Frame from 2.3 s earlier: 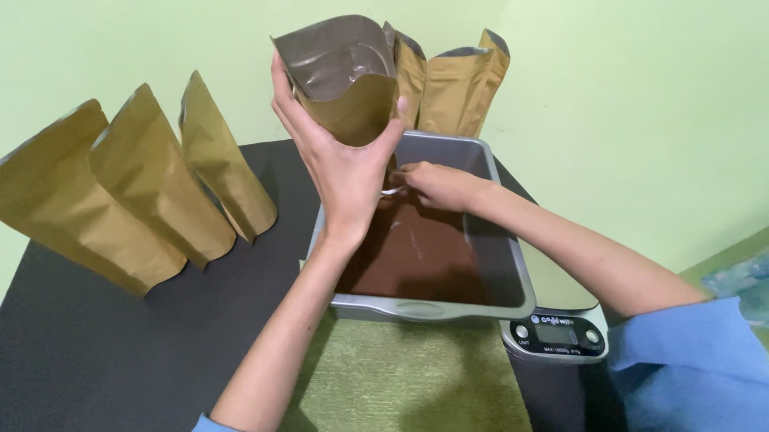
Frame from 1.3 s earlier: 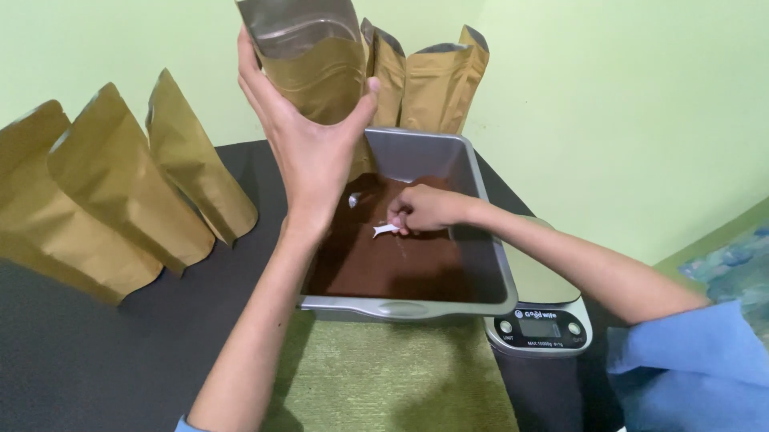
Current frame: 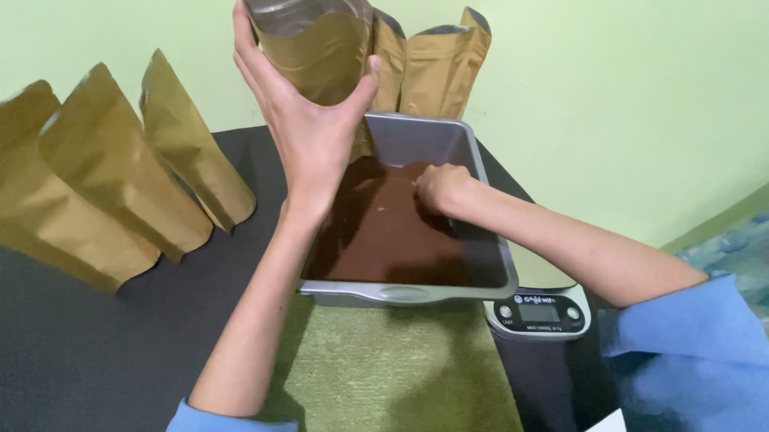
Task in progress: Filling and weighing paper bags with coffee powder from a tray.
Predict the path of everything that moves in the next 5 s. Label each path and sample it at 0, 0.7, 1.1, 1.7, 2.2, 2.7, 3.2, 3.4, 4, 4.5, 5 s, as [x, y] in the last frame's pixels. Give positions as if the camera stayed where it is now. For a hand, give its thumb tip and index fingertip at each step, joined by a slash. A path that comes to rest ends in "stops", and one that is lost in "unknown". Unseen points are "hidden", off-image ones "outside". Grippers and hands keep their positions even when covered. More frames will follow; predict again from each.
brown paper pouch with foil lining: [322, 66] [322, 64] [266, 54] [235, 3] [233, 26] [311, 48] [310, 45] [307, 41] [323, 48] [380, 124] [396, 156]
white plastic spoon: [416, 184] [410, 181] [389, 179] [370, 152] [381, 154] [381, 172] [397, 150] [384, 178] [393, 218] [503, 140] [458, 77]
left hand: [373, 59]/[239, 3] [375, 65]/[241, 1] [323, 37]/[182, 1] [304, 2]/outside [289, 31]/outside [363, 53]/outside [370, 36]/outside [364, 32]/outside [375, 45]/outside [421, 108]/[357, 64] [444, 157]/[389, 88]
right hand: [433, 213]/[432, 199] [441, 176]/[430, 176] [430, 172]/[418, 170] [400, 154]/[391, 152] [420, 160]/[408, 157] [423, 162]/[400, 167] [432, 152]/[426, 150] [416, 180]/[397, 173] [425, 203]/[410, 219] [535, 131]/[535, 154] [507, 56]/[507, 77]

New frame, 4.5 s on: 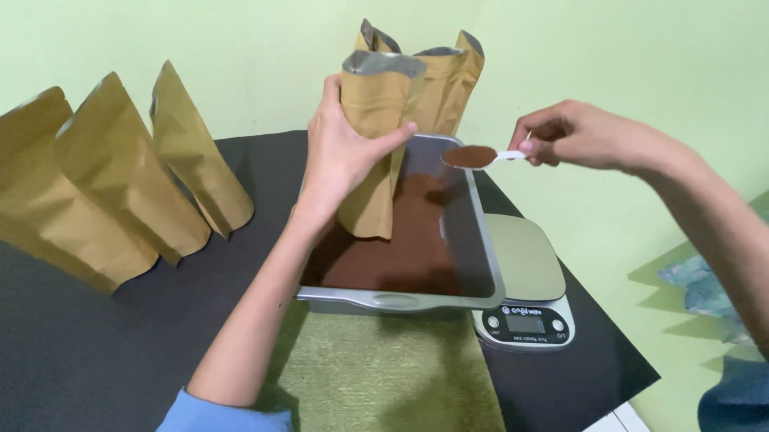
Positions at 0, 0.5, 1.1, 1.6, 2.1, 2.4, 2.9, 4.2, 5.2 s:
brown paper pouch with foil lining: [376, 138] [390, 168] [340, 83] [351, 85] [355, 101] [363, 134] [380, 166] [356, 99] [308, 78]
white plastic spoon: [490, 156] [449, 97] [426, 153] [379, 225] [386, 242] [444, 212] [483, 94] [427, 145] [380, 217]
left hand: [414, 125]/[356, 81] [435, 171]/[385, 104] [386, 84]/[286, 27] [393, 90]/[297, 25] [394, 104]/[311, 47] [402, 129]/[336, 75] [417, 178]/[376, 106] [394, 104]/[312, 46] [354, 61]/[237, 19]
right hand: [520, 149]/[520, 170] [494, 80]/[494, 99] [468, 154]/[456, 152] [408, 219]/[396, 226] [415, 231]/[403, 244] [465, 199]/[472, 219] [517, 91]/[518, 114] [481, 149]/[459, 143] [406, 202]/[399, 217]

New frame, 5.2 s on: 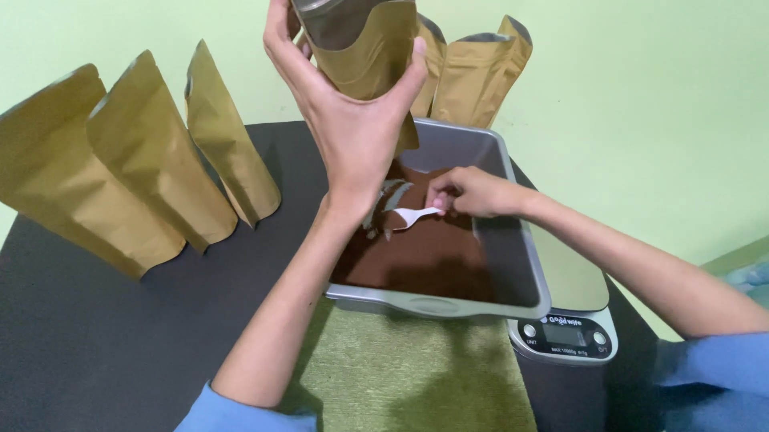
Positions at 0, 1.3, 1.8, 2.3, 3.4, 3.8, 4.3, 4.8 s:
brown paper pouch with foil lining: [364, 62] [368, 70] [371, 77] [377, 73] [413, 80] [385, 66] [386, 73] [399, 74]
white plastic spoon: [415, 215] [401, 165] [446, 250] [448, 159] [444, 167] [419, 206] [425, 202] [427, 206]
left hand: [415, 44]/outside [423, 58]/[295, 3] [426, 55]/[286, 4] [431, 59]/[307, 3] [459, 79]/outside [434, 69]/outside [440, 70]/[320, 7] [449, 81]/[335, 11]
right hand: [443, 200]/[435, 216] [429, 164]/[413, 163] [463, 222]/[458, 235] [478, 151]/[472, 155] [477, 167]/[468, 161] [464, 197]/[444, 201] [469, 198]/[447, 191] [459, 192]/[443, 200]

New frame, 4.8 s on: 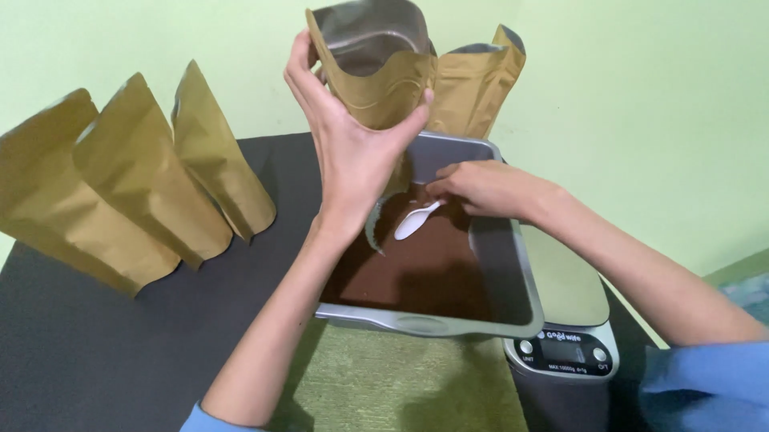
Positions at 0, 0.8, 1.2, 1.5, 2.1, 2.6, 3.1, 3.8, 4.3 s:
brown paper pouch with foil lining: [377, 94] [385, 103] [381, 106] [364, 95] [344, 89] [361, 97] [355, 93] [335, 85] [337, 89]
white plastic spoon: [418, 218] [450, 223] [467, 226] [428, 243] [404, 196] [450, 214] [413, 209] [372, 238] [424, 197]
left hand: [427, 99]/[312, 35] [432, 107]/[326, 44] [430, 104]/[322, 42] [416, 84]/[292, 31] [400, 72]/[262, 25] [407, 89]/[294, 27] [406, 80]/[282, 24] [390, 68]/[250, 20] [392, 72]/[250, 23]
right hand: [450, 204]/[435, 212] [457, 162]/[459, 173] [500, 201]/[466, 212] [473, 235]/[450, 229] [427, 199]/[413, 193] [456, 203]/[452, 205] [440, 202]/[420, 203] [389, 223]/[388, 227] [437, 191]/[435, 184]

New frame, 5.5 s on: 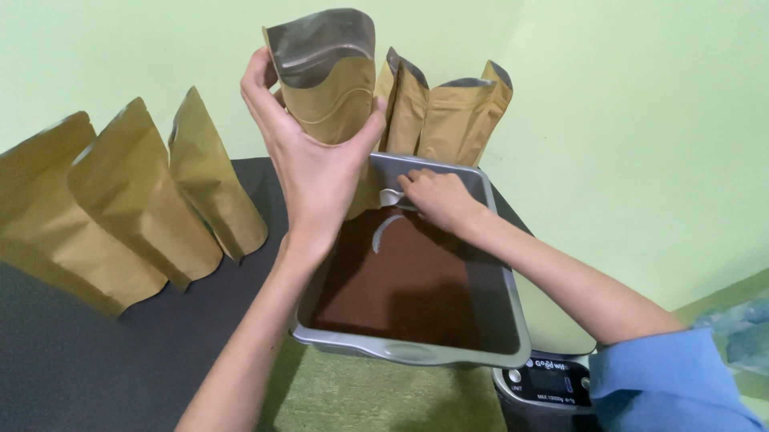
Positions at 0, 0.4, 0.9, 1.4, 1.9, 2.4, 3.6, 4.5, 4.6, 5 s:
brown paper pouch with foil lining: [332, 110] [343, 113] [381, 140] [395, 202] [405, 207] [369, 132] [358, 128] [360, 129] stops
white plastic spoon: [393, 196] [390, 269] [426, 289] [517, 179] [458, 154] [462, 185] [411, 231] [416, 214] [405, 188] [405, 214]
left hand: [377, 104]/[269, 52] [389, 102]/[285, 55] [425, 141]/[338, 80] [446, 204]/[391, 130] [454, 219]/[406, 136] [412, 130]/[313, 73] [407, 122]/[300, 68] [405, 125]/[302, 71] [404, 124]/[300, 72] [407, 128]/[307, 78]
right hand: [421, 200]/[409, 188] [422, 255]/[419, 265] [465, 277]/[456, 293] [553, 182]/[552, 199] [498, 149]/[488, 152] [508, 189]/[499, 189] [441, 220]/[432, 226] [445, 207]/[434, 208] [436, 187]/[430, 184] [439, 199]/[433, 207]

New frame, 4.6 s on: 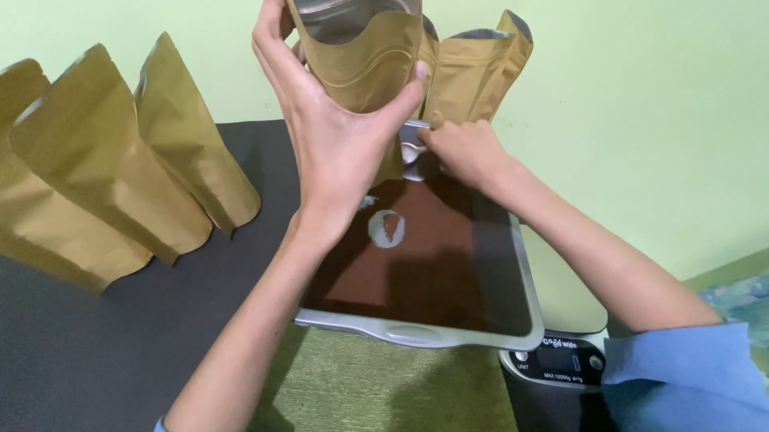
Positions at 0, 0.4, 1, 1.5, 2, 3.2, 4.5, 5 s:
brown paper pouch with foil lining: [363, 74] [368, 80] [400, 100] [392, 128] [407, 177] [390, 85] [414, 171] [397, 148]
white plastic spoon: [412, 152] [411, 181] [458, 279] [475, 240] [560, 82] [402, 271] [536, 88] [498, 36]
left hand: [418, 68]/outside [421, 74]/[299, 4] [447, 100]/[354, 20] [444, 124]/[363, 56] [463, 180]/[407, 95] [439, 90]/[336, 17] [464, 180]/[413, 97] [447, 142]/[379, 73]
right hand: [446, 152]/[439, 149] [449, 165]/[442, 173] [477, 255]/[461, 273] [502, 222]/[487, 239] [599, 73]/[587, 95] [437, 267]/[420, 273] [572, 83]/[561, 99] [560, 32]/[556, 32]

